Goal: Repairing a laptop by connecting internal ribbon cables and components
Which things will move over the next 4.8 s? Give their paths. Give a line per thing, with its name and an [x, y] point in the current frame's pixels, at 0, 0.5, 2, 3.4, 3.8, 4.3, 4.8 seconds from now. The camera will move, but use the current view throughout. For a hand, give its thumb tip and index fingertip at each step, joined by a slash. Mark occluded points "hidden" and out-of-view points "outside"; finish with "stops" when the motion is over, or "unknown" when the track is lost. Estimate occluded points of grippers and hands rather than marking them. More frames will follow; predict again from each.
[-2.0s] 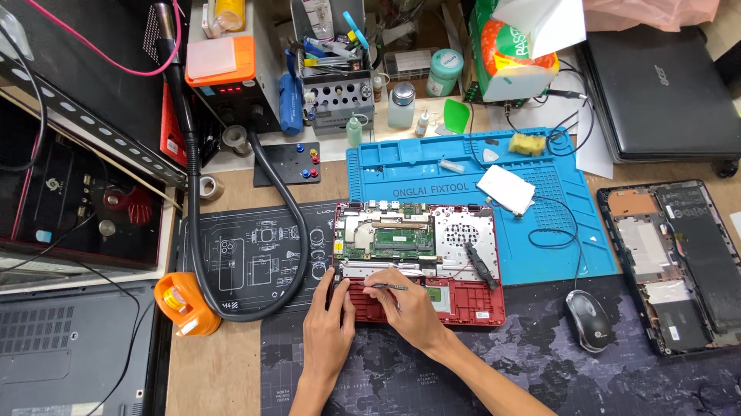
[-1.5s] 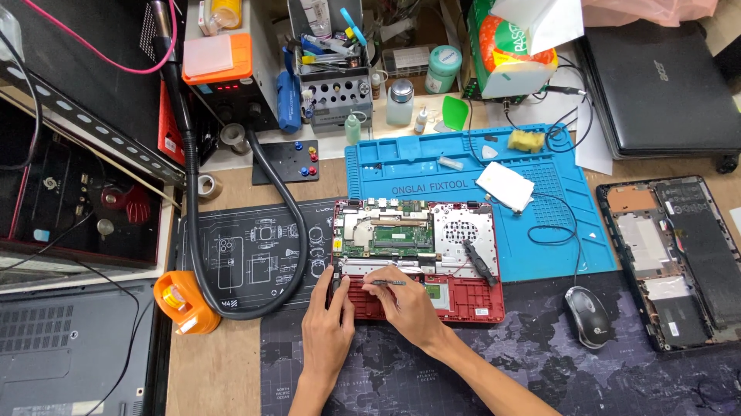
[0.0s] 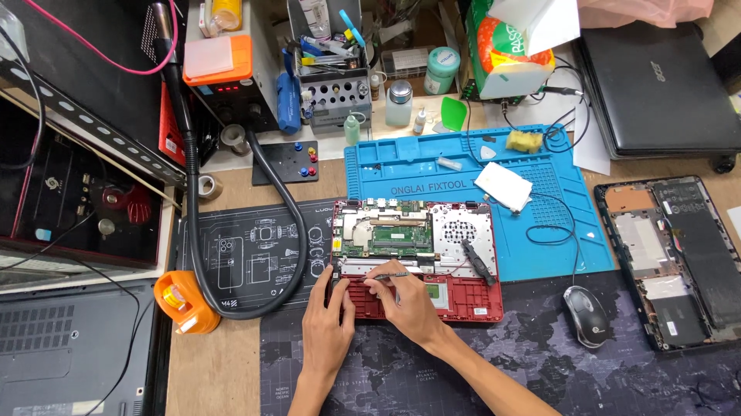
metal tweezers: [383, 276] [383, 276] [385, 280] [385, 280] [388, 279] [391, 278] [480, 247]
right hand: [370, 283]/[368, 278] [369, 282]/[368, 279] [373, 285]/[367, 280] [374, 284]/[365, 281] [375, 282]/[368, 280] [375, 284]/[369, 277] [474, 256]/[464, 265]

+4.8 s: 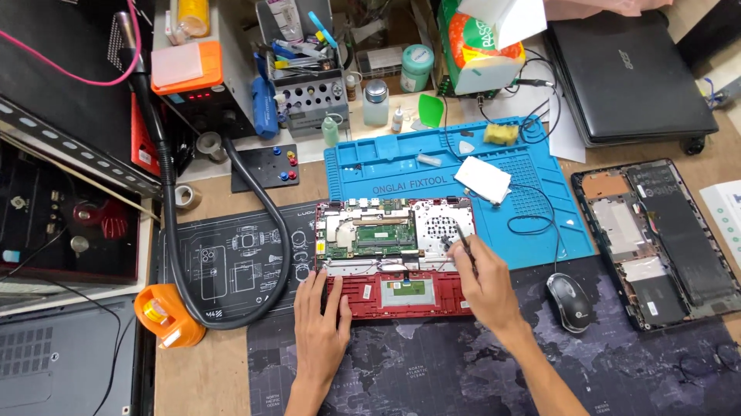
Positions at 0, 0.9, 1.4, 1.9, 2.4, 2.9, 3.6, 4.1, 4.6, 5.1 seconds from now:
metal tweezers: [463, 240] [466, 244] [463, 245] [458, 251] [486, 268] [470, 248] [410, 270] [402, 274] stops
black laptop speaker with wire: [459, 250] [469, 253] [469, 253] [466, 259] [495, 279] [482, 269] stops
left hand: [344, 300]/[339, 277] [363, 304]/[349, 279] [366, 305]/[349, 277] [367, 305]/[350, 278] [366, 305]/[349, 278] [366, 305]/[354, 277] [371, 305]/[360, 277] stops
right hand: [457, 250]/[448, 259] [458, 248]/[464, 245] [454, 250]/[459, 241] [451, 259]/[456, 244] [482, 273]/[488, 260] [470, 266]/[461, 238] [401, 278]/[397, 268] [393, 283]/[389, 270] stops

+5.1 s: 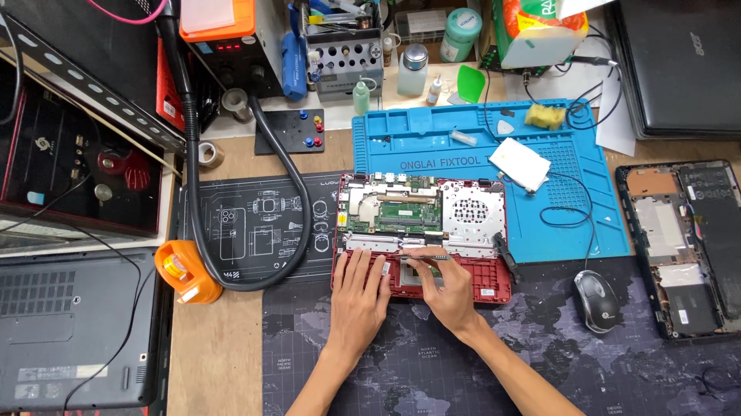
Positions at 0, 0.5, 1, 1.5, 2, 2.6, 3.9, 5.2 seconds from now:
metal tweezers: [421, 257] [423, 253] [423, 254] [427, 253] [453, 262] [449, 260] [446, 257] [489, 252]
left hand: [387, 277]/[382, 257] [383, 271]/[384, 256] [383, 271]/[383, 256] [390, 277]/[390, 256] [391, 276]/[395, 252] [390, 278]/[393, 253] [403, 271]/[398, 250] [401, 261]/[404, 256]
right hand: [414, 261]/[411, 254] [411, 260]/[411, 252] [412, 260]/[409, 252] [417, 259]/[412, 251] [436, 264]/[436, 253] [434, 262]/[431, 254] [435, 261]/[433, 252] [471, 255]/[475, 250]

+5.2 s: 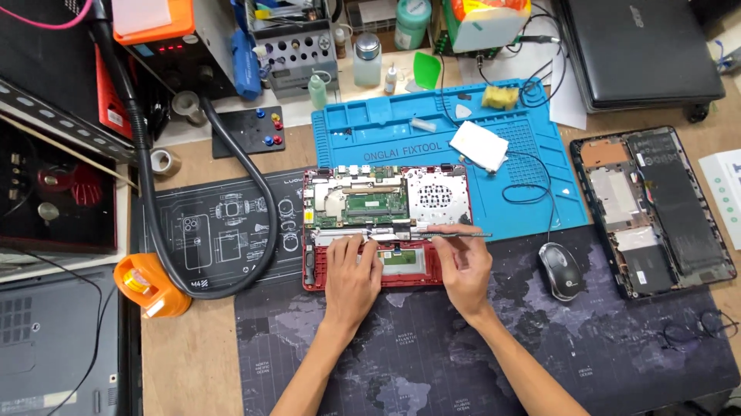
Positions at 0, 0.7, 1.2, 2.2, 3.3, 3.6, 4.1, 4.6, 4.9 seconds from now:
left hand: [371, 253]/[374, 247] [371, 249]/[373, 244] [362, 228]/[364, 226] [394, 263]/[395, 257] [399, 256]/[395, 258] [401, 264]/[396, 258] [400, 264]/[396, 256] [396, 263]/[393, 253] [395, 262]/[391, 249]

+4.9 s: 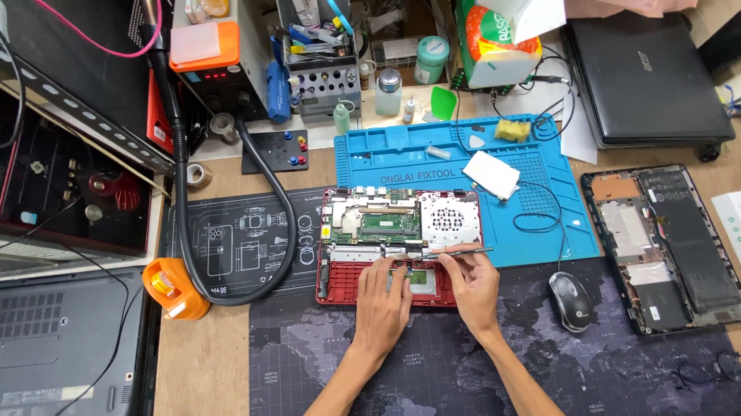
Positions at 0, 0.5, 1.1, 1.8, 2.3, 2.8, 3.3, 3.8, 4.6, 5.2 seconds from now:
metal tweezers: [457, 252] [458, 254] [457, 253] [460, 240] [449, 221] [453, 266] [453, 269] [453, 267] [468, 272] [465, 273]
short white and black ribbon cable: [396, 255] [396, 255] [399, 256] [399, 254] [394, 233] stops
left hand: [407, 280]/[404, 267] [406, 280]/[404, 267] [403, 279]/[404, 268] [401, 279]/[403, 271] [390, 278]/[393, 269] [388, 281]/[384, 264] [398, 283]/[392, 260] [403, 284]/[398, 261] [409, 284]/[413, 264] [410, 283]/[412, 264]
right hand: [443, 258]/[445, 251] [443, 259]/[445, 252] [444, 255]/[444, 254] [445, 246]/[442, 242] [435, 229]/[438, 220] [431, 267]/[434, 263] [438, 270]/[438, 263] [439, 268]/[438, 263] [450, 269]/[453, 267] [449, 270]/[451, 267]

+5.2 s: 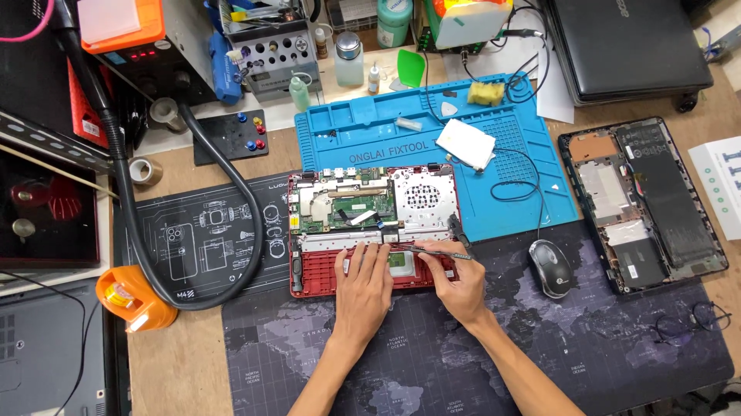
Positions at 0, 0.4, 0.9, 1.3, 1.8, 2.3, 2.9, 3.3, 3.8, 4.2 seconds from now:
metal tweezers: [441, 253] [439, 254] [437, 252] [441, 246] [460, 231] [443, 244] [454, 245] stops
right hand: [424, 251]/[426, 248] [425, 256]/[423, 247] [422, 255]/[421, 247] [427, 251]/[425, 242] [445, 239]/[446, 224] [429, 249]/[427, 241] [436, 250]/[438, 242] stops

